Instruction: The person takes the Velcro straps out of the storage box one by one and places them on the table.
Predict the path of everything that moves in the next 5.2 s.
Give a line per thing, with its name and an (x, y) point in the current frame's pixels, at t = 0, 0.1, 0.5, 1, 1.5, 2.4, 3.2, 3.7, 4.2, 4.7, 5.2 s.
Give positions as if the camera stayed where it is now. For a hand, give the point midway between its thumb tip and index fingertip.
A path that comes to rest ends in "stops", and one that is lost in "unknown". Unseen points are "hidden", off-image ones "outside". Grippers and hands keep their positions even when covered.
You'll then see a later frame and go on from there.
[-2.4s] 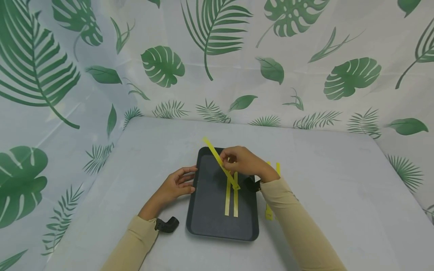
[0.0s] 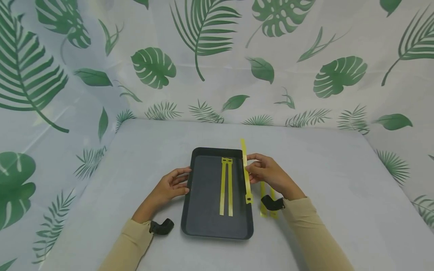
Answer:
yellow Velcro strap: (245, 170) (247, 171) (253, 172) (260, 176) (265, 177) (276, 182) (284, 189) stops
right hand: (252, 164) (254, 164) (260, 167) (266, 169) (270, 171) (282, 176) (288, 182) (288, 185) (291, 186) (285, 179) (278, 175)

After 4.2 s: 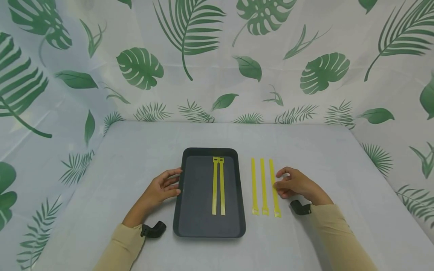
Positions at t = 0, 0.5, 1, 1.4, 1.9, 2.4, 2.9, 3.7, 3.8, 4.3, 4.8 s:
right hand: (282, 182) (276, 175) (269, 172) (262, 171) (254, 169) (247, 169) (239, 167) (225, 166) (224, 166) (219, 169) (221, 173)

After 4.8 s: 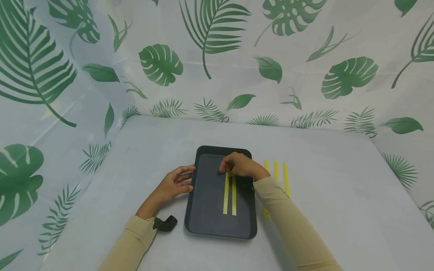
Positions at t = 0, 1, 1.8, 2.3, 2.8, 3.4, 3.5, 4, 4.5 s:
yellow Velcro strap: (227, 185) (222, 179) (221, 160) (222, 159) (227, 159) (237, 161) (240, 161) (250, 165) (256, 171)
right hand: (233, 173) (233, 173) (226, 162) (229, 160) (234, 161) (244, 161) (246, 162) (256, 164) (262, 169)

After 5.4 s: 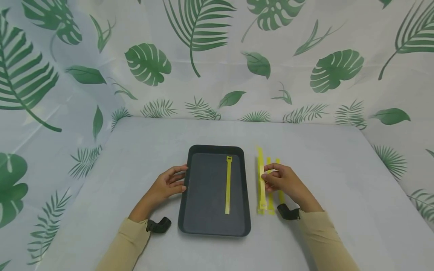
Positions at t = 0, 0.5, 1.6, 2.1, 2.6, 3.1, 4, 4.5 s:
yellow Velcro strap: (261, 177) (270, 180) (286, 184) (291, 188) stops
right hand: (268, 173) (276, 175) (292, 180) (297, 183) (296, 184) (299, 180) (286, 176) (275, 174)

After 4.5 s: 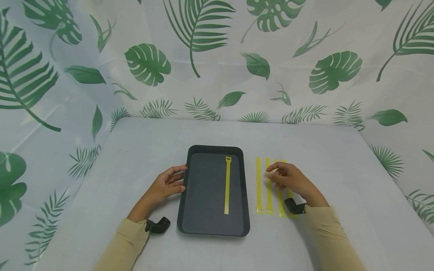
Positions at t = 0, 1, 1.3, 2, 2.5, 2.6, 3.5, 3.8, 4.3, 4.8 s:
yellow Velcro strap: (227, 185) (227, 185) (227, 185) (227, 185) (227, 185) (227, 185) (228, 185) (228, 184) (227, 177) (228, 171)
right hand: (274, 175) (257, 169) (252, 166) (237, 165) (230, 169) (231, 171) (233, 175) (234, 175) (234, 175) (236, 172)

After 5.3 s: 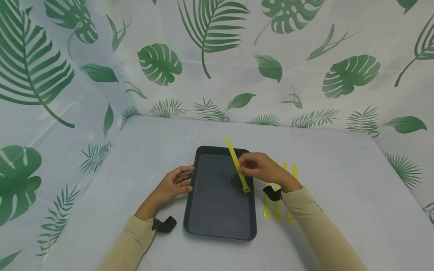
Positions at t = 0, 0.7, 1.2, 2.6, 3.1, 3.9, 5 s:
yellow Velcro strap: (237, 165) (243, 167) (249, 171) (271, 179) (278, 183) (296, 189) (309, 199)
right hand: (246, 171) (250, 167) (255, 169) (278, 176) (286, 180) (302, 184) (316, 194)

